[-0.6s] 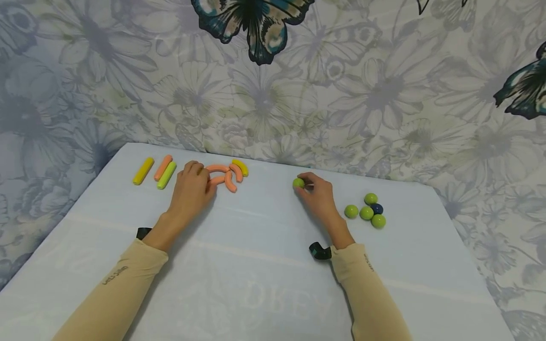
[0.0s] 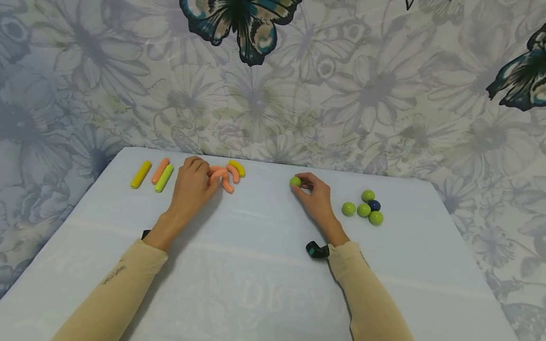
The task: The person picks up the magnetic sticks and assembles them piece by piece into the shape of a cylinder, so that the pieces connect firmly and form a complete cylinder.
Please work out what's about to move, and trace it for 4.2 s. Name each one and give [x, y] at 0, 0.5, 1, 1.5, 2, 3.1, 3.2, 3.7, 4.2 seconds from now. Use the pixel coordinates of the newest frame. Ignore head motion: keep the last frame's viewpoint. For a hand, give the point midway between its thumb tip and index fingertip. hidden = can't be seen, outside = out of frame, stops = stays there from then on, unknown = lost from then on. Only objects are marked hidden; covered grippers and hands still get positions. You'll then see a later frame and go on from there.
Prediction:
green magnetic ball: [295, 182] [293, 183] [285, 186] [288, 193] [287, 207] [287, 207] [287, 207] [287, 207] [282, 204]
curved pink magnetic stick: [218, 173] [267, 183] [271, 185] [275, 191] [276, 193] [292, 189] stops
left hand: [208, 177] [252, 187] [257, 188] [263, 192] [267, 192] [216, 175] [217, 177] [222, 182] [231, 178]
right hand: [288, 181] [285, 182] [277, 186] [273, 189] [272, 190] [284, 186] stops

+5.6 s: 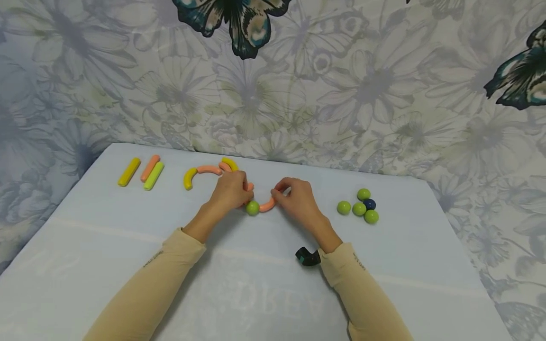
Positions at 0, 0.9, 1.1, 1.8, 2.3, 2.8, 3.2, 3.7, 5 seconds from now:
green magnetic ball: [253, 207] [248, 205] [249, 205] [249, 205] [253, 205] [259, 208] [260, 205] [261, 201] [258, 196]
green magnetic ball: [363, 194] [363, 195] [361, 196] [343, 175] [303, 182] [286, 189] [286, 189] [287, 190] [280, 181]
green magnetic ball: [344, 207] [344, 207] [344, 207] [344, 207] [344, 207] [344, 207] [344, 207] [344, 207] [331, 196]
curved pink magnetic stick: [268, 206] [268, 206] [268, 207] [268, 207] [272, 209] [277, 214] [276, 215] [278, 214] [277, 206]
curved pink magnetic stick: [249, 188] [252, 186] [253, 186] [254, 186] [260, 188] [271, 191] [271, 191] [274, 190] [269, 183]
left hand: [240, 193] [243, 190] [243, 190] [246, 190] [253, 191] [265, 198] [266, 199] [264, 210] [262, 203]
right hand: [268, 191] [356, 186] [355, 191] [333, 174] [295, 181] [278, 188] [276, 188] [301, 187] [322, 197]

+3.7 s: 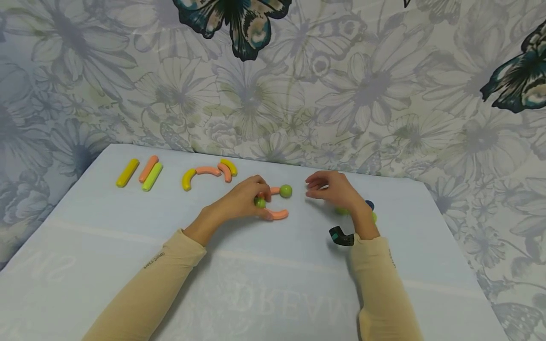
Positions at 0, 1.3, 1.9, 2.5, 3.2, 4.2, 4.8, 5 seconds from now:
green magnetic ball: [260, 202] [257, 197] [259, 197] [258, 197] [271, 205] [281, 208] [291, 207] [293, 205]
green magnetic ball: [286, 191] [279, 182] [279, 182] [279, 181] [276, 179] [261, 187] [261, 192] [264, 193]
green magnetic ball: [341, 211] [330, 197] [296, 196] [288, 195] [292, 187] [285, 183] [281, 182] [280, 181]
curved pink magnetic stick: [277, 215] [276, 207] [277, 207] [276, 207] [286, 203] [291, 195] [290, 189] [290, 188]
curved pink magnetic stick: [273, 191] [268, 184] [268, 184] [268, 183] [267, 185] hidden hidden [276, 208]
left hand: [263, 211] [261, 204] [262, 204] [263, 204] [265, 209] [272, 215] [276, 215] [262, 194]
right hand: [300, 188] [321, 198] [287, 197] [280, 195] [286, 187] stops

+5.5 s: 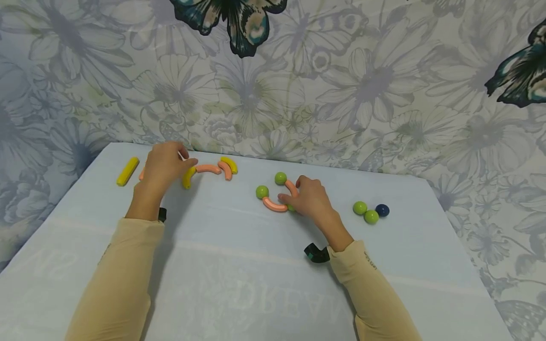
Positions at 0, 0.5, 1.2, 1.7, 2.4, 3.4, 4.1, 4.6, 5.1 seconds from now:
green magnetic ball: [291, 207] [294, 195] [292, 193] [292, 193] [284, 196] [285, 214] [285, 213] [284, 209] [283, 208]
green magnetic ball: [262, 192] [261, 195] [260, 197] [260, 197] [253, 203] [253, 202] [258, 189] [265, 184] [265, 183]
green magnetic ball: [281, 178] [273, 178] [271, 178] [271, 178] [264, 179] [277, 186] [289, 185] [296, 184] [296, 184]
curved pink magnetic stick: [292, 188] [287, 184] [283, 182] [283, 183] [277, 183] [287, 194] [294, 204] stops
curved pink magnetic stick: [273, 206] [274, 206] [274, 207] [274, 206] [268, 211] [266, 218] [267, 209] [266, 201] [267, 201]
curved yellow magnetic stick: [188, 177] [187, 177] [181, 169] [191, 156] [248, 182] [265, 188] [272, 184] [280, 179] [281, 179]
left hand: [187, 162] [179, 175] [184, 173] [185, 159] [240, 184] [253, 188] [256, 189] [253, 186] [224, 166]
right hand: [281, 192] [280, 191] [276, 195] [276, 195] [268, 197] [271, 187] [279, 185] [287, 184] [286, 183]

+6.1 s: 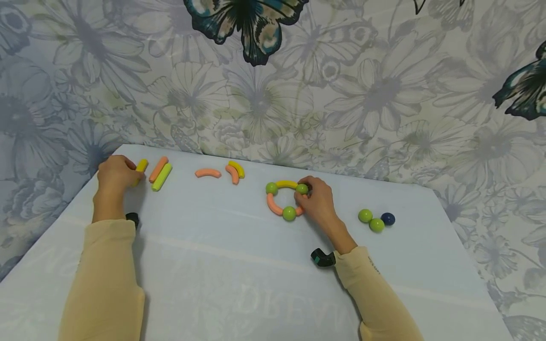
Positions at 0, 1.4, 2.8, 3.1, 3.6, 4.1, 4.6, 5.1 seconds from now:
green magnetic ball: [289, 214] [285, 217] [267, 224] [268, 226] [270, 231] [269, 229] [269, 220] [269, 212]
green magnetic ball: [272, 189] [266, 192] [268, 195] [270, 197] [275, 200] [277, 199] [285, 195] [290, 192]
green magnetic ball: [302, 189] [297, 190] [291, 207] [293, 211] [297, 217] [300, 224] [303, 222] [303, 219]
curved pink magnetic stick: [299, 209] [296, 211] [285, 224] [287, 228] [289, 233] [288, 233] [287, 230] [285, 225]
curved pink magnetic stick: [273, 206] [268, 209] [258, 210] [260, 212] [263, 215] [265, 211] [270, 203] [274, 197]
curved yellow magnetic stick: [287, 184] [282, 186] [279, 195] [285, 197] [287, 202] [290, 201] [295, 199] [300, 197]
straight yellow magnetic stick: [141, 168] [260, 171] [267, 179] [271, 181] [276, 186] [280, 185] [288, 180] [294, 177]
left hand: [130, 173] [253, 175] [259, 191] [263, 193] [269, 197] [261, 191] [211, 160] [156, 155]
right hand: [291, 189] [286, 190] [281, 195] [272, 196] [268, 199] [270, 198] [278, 195] [282, 191]

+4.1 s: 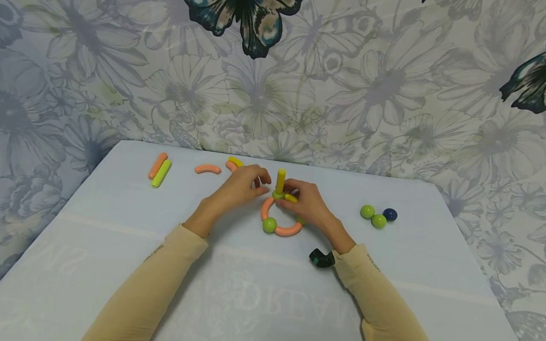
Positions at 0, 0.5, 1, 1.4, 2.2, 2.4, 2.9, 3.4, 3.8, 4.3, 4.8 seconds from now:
green magnetic ball: [270, 225] [270, 217] [270, 209] [271, 209] [273, 198] [273, 198] [273, 197] [274, 199] [274, 198] [269, 190] [267, 188]
green magnetic ball: [278, 195] [285, 192] [291, 189] [291, 188] [298, 185] [299, 185] [299, 184] [300, 185] [299, 185] [298, 186] [298, 192]
green magnetic ball: [301, 221] [304, 218] [304, 216] [304, 216] [304, 213] [303, 213] [303, 213] [304, 212] [304, 213] [290, 213] [280, 214]
curved pink magnetic stick: [289, 230] [288, 227] [286, 222] [286, 222] [285, 213] [284, 213] [284, 213] [285, 213] [285, 213] [272, 207] [266, 206]
curved pink magnetic stick: [265, 207] [271, 200] [275, 193] [276, 192] [283, 186] stops
curved yellow magnetic stick: [291, 198] [296, 196] [301, 193] [302, 193] [306, 191] [307, 191] [307, 190] [307, 190] [307, 191] [299, 206] [297, 208]
straight yellow magnetic stick: [281, 181] [289, 177] [295, 173] [295, 173] [302, 170] [303, 170] [303, 170] [304, 169] [303, 170] [302, 171] [302, 176]
straight pink magnetic stick: [158, 165] [158, 165] [158, 165] [160, 161] [169, 145] [193, 150] [262, 176] [277, 183] [277, 184] [269, 176] [269, 173]
left hand: [262, 187] [210, 156] [155, 152] [151, 162] [161, 151] [187, 150] [253, 176] [269, 186] [268, 199] [257, 191] [254, 194]
right hand: [271, 195] [278, 191] [283, 187] [283, 189] [290, 185] [290, 184] [290, 184] [290, 184] [290, 184] [291, 186] [297, 188]

